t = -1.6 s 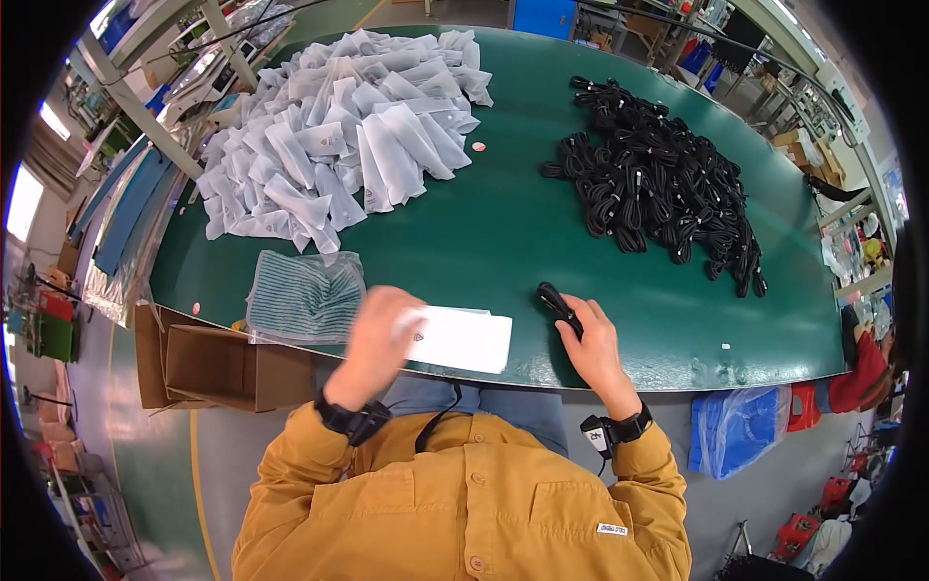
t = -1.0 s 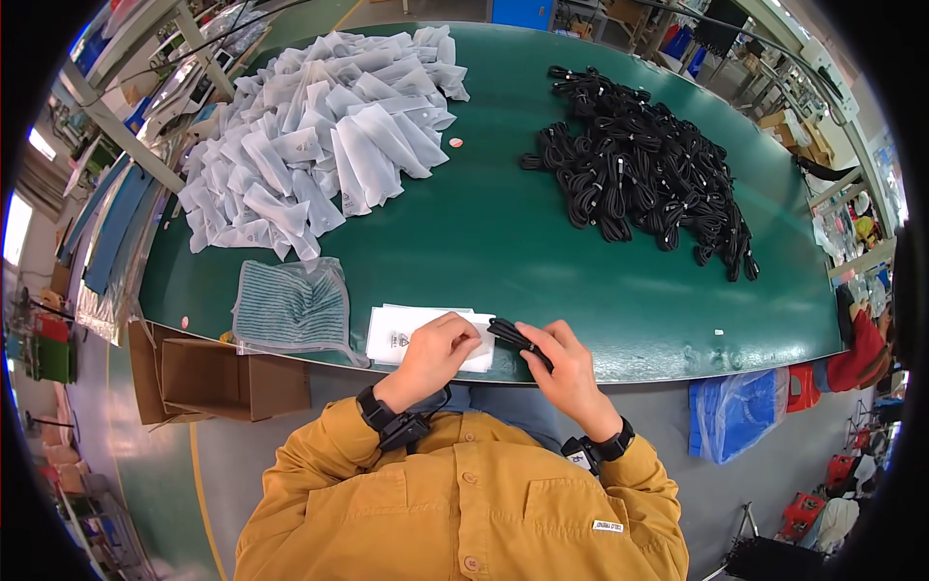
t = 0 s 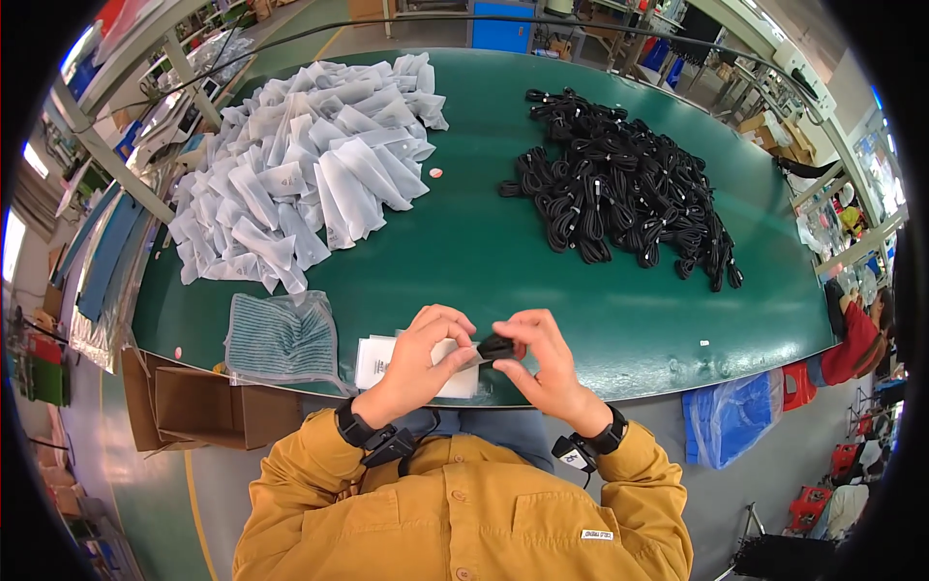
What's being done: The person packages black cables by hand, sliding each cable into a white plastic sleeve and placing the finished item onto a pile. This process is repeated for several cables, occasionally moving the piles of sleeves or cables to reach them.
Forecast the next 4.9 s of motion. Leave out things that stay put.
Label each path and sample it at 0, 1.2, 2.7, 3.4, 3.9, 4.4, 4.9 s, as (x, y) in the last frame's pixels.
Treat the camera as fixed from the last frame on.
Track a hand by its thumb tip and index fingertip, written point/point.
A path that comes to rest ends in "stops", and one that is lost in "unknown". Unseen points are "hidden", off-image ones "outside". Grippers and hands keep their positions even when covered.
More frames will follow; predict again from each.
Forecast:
white plastic sleeve: (440, 354) (439, 156) stops
coiled black cable: hidden (598, 245) (492, 380) (477, 326) hidden hidden hidden
white plastic sleeve: hidden (414, 364) (424, 358) (458, 334) (381, 257) stops
coiled black cable: hidden hidden hidden hidden (582, 263) (516, 357) (500, 391)
left hand: (471, 351)/(462, 347) (466, 379)/(464, 368) (461, 371)/(459, 366) (452, 315)/(454, 310) (455, 369)/(454, 355) (456, 368)/(452, 366) (458, 375)/(457, 371)
right hand: (501, 356)/(498, 335) (589, 247)/(596, 238) (509, 385)/(500, 366) (495, 352)/(489, 321) (573, 291)/(578, 272) (526, 369)/(530, 351) (503, 402)/(497, 384)

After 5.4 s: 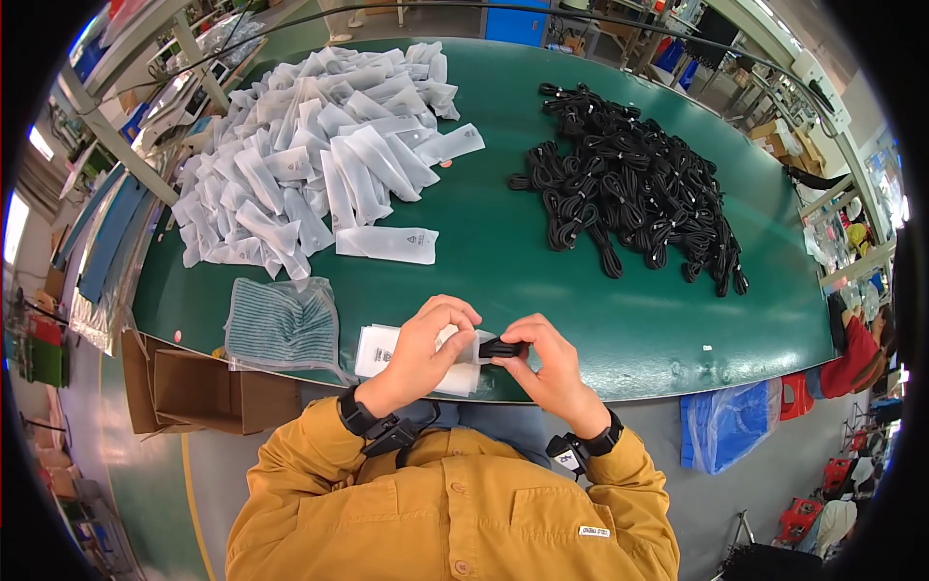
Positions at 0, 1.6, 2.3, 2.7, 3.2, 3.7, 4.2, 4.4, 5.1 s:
white plastic sleeve: (451, 343) (415, 208) stops
coiled black cable: (605, 254) (491, 365) (548, 355) (544, 330) (527, 351) (518, 355) hidden hidden hidden
white plastic sleeve: hidden (418, 356) (449, 344) (456, 339) (453, 338) (479, 355) (533, 302) (577, 334) (449, 217)
left hand: (469, 337)/(466, 336) (453, 357)/(450, 353) (455, 353)/(454, 349) (470, 350)/(467, 346) (473, 345)/(470, 339) (487, 351)/(485, 346) (539, 283)/(533, 276) (582, 281)/(576, 271) (575, 242)/(560, 239)
right hand: (498, 359)/(498, 338) (516, 376)/(508, 363) (536, 367)/(548, 350) (557, 336)/(560, 315) (540, 366)/(544, 347) (512, 364)/(515, 335) (556, 319)/(554, 310) (563, 325)/(555, 315) (569, 310)/(564, 307)

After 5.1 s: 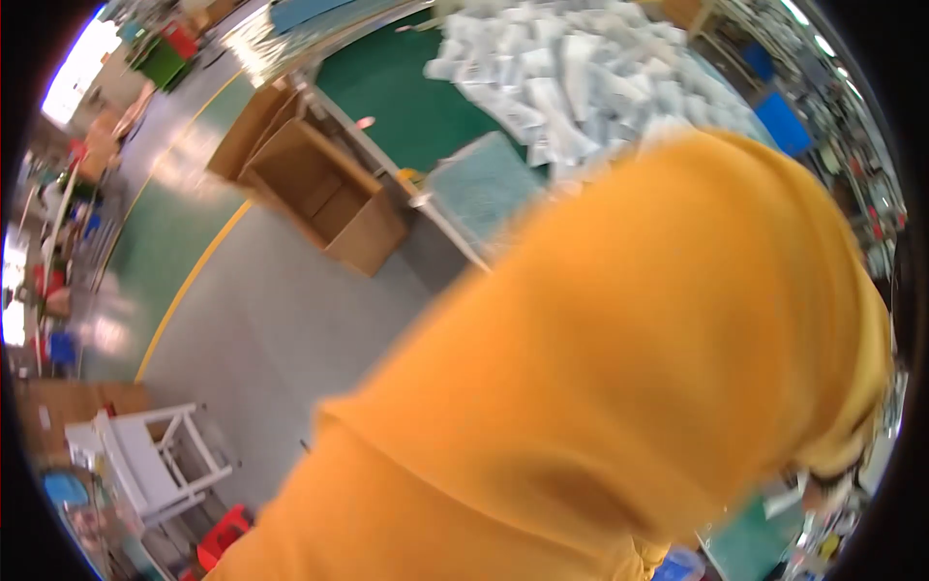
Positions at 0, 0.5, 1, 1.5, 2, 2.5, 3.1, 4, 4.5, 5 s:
white plastic sleeve: (720, 273) (698, 172) (670, 174) (643, 176) stops
coiled black cable: hidden hidden hidden hidden (712, 387) (678, 384) (660, 401) (633, 401) (643, 382) hidden
white plastic sleeve: hidden hidden hidden hidden (592, 342) (592, 342) (587, 341) (608, 346) (655, 364) (736, 344)
coiled black cable: hidden hidden hidden hidden (733, 393) (727, 416) stops
left hand: (771, 374)/(764, 361) (702, 146)/(705, 132) (712, 181)/(707, 166) (734, 277)/(737, 258) (566, 263)/(568, 242) (513, 236)/(524, 225) (607, 375)/(614, 367) (610, 372)/(618, 372) (634, 367)/(643, 366) (711, 253)/(711, 258)
right hand: (682, 395)/(680, 389) (733, 360)/(745, 344) (709, 347)/(716, 339) (716, 392)/(727, 382) (710, 400)/(720, 389) (675, 398)/(686, 385) (653, 410)/(668, 392) (636, 411)/(634, 393) (638, 396)/(652, 376) (684, 385)/(712, 369)

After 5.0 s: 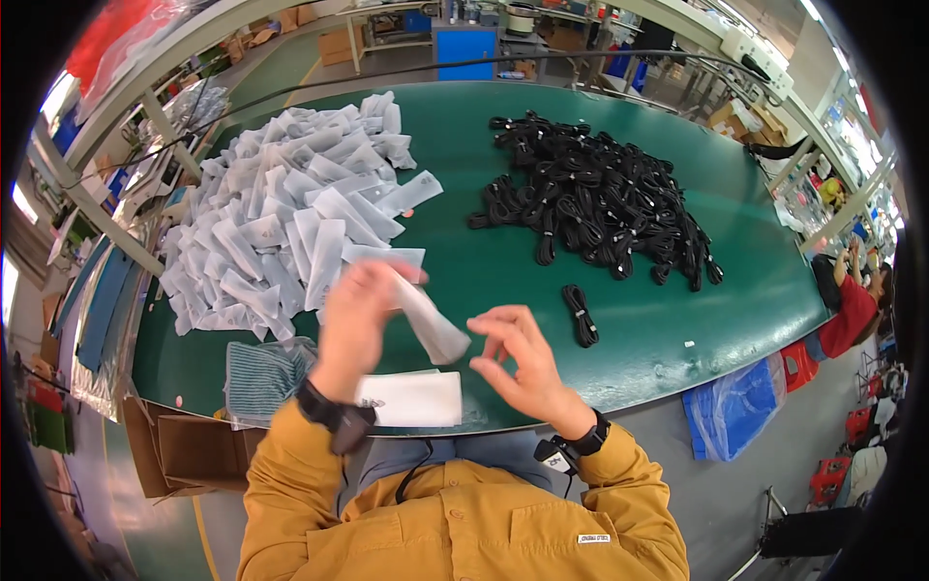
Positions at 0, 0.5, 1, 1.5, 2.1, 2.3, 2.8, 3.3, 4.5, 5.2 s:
white plastic sleeve: (427, 320) (391, 284) stops
coiled black cable: (581, 315) (554, 326) (481, 398) (493, 405) (438, 320) hidden hidden hidden hidden hidden
white plastic sleeve: (408, 399) (408, 399) (405, 401) (422, 381) (432, 330) (381, 260) (359, 231) (371, 232) stops
coiled black cable: hidden hidden hidden hidden hidden hidden (587, 241) (535, 323) (475, 403) hidden
white plastic sleeve: hidden hidden hidden hidden (407, 397) (407, 397) (407, 397) (407, 397) (413, 384) (437, 389)
left hand: (380, 270)/(390, 269) (451, 409)/(448, 399) (439, 397)/(436, 394) (458, 409)/(456, 407) (409, 292)/(419, 295) (362, 206)/(377, 210) (353, 248)/(354, 238) (447, 410)/(447, 398) (447, 401)/(446, 395) (428, 372)/(426, 366)
right hand: (485, 357)/(484, 327) (567, 342)/(565, 323) (498, 408)/(484, 388) (493, 408)/(482, 400) (474, 338)/(472, 313) (533, 242)/(536, 228) (581, 256)/(581, 229) (542, 333)/(541, 309) (482, 412)/(474, 391) (450, 392)/(465, 375)

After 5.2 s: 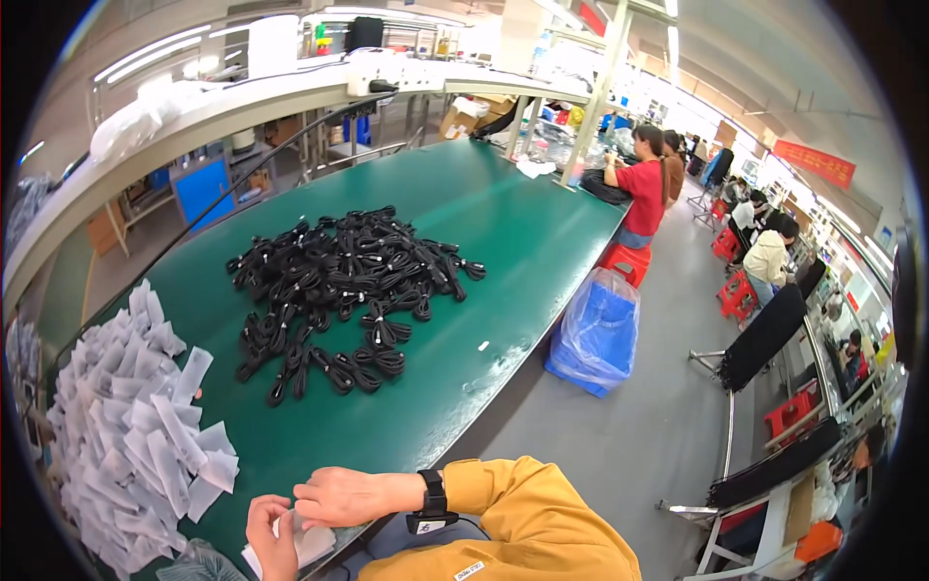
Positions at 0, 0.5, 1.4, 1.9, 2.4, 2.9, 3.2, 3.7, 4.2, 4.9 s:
white plastic sleeve: (298, 527) (303, 538) (194, 489) stops
coiled black cable: hidden hidden (322, 374) (316, 422) (335, 486) (337, 502) (337, 519) (345, 520) (309, 514) hidden
white plastic sleeve: hidden hidden (289, 541) (289, 541) (292, 544) (291, 546) (290, 545) (276, 534) (301, 527) (198, 456)
left hand: (288, 517)/(282, 514) (275, 501)/(279, 500) (314, 545)/(305, 535) (315, 541)/(308, 536) (318, 529)/(312, 530) (321, 533)/(317, 530) (314, 533)/(310, 531) (320, 543)/(314, 536) (301, 521)/(294, 521) (150, 444)/(160, 442)
right hand: (312, 522)/(310, 503) (288, 527)/(286, 499) (338, 399)/(341, 385) (329, 427)/(335, 420) (359, 492)/(354, 483) (365, 503)/(354, 495) (364, 515)/(353, 507) (338, 502)/(338, 520) (323, 526)/(307, 514) (374, 391)/(367, 374)

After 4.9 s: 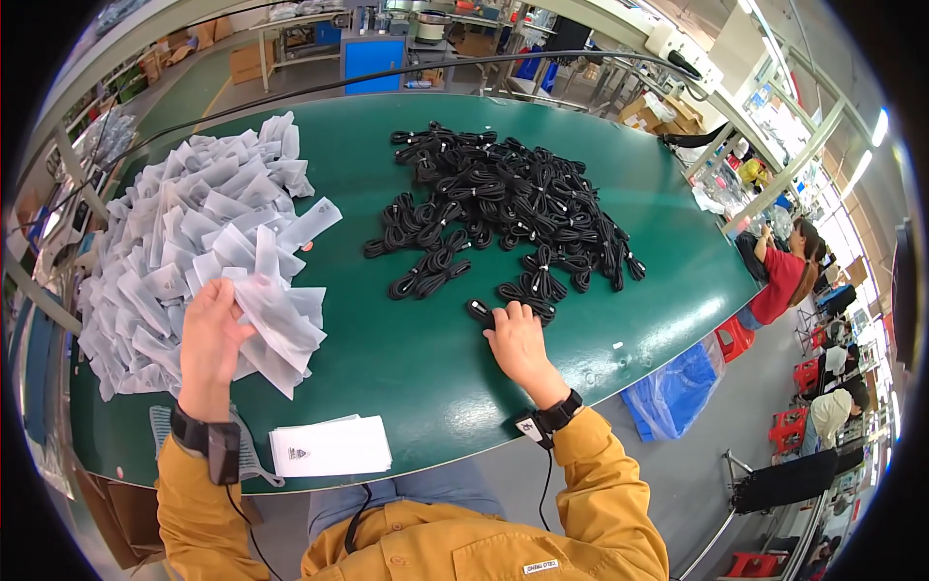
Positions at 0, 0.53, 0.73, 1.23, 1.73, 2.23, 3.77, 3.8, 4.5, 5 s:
white plastic sleeve: (276, 315) (238, 294) (238, 294) (238, 294) (238, 294) (238, 294) hidden hidden hidden hidden
coiled black cable: (488, 318) (462, 351) (436, 375) (414, 422) (401, 441) (381, 402) hidden hidden hidden hidden
white plastic sleeve: (330, 447) (330, 447) (330, 447) (329, 446) (325, 426) (376, 421) (271, 295) stops
coiled black cable: hidden hidden hidden hidden hidden hidden (430, 393) (427, 394) (418, 409) (414, 428)
left hand: (224, 282)/(237, 283) (353, 439)/(350, 416) (376, 457)/(371, 442) (377, 444)/(371, 440) (373, 443)/(371, 440) (362, 401)/(360, 401) (248, 450)/(238, 448) (267, 454)/(258, 449) (372, 442)/(366, 439) (369, 444)/(365, 440)
right hand: (493, 330)/(496, 311) (470, 368)/(464, 339) (450, 383)/(441, 357) (424, 430)/(410, 407) (418, 445)/(402, 431) (400, 421)/(388, 398) (442, 403)/(429, 379) (441, 402)/(428, 379) (430, 419)/(417, 394) (423, 435)/(405, 412)

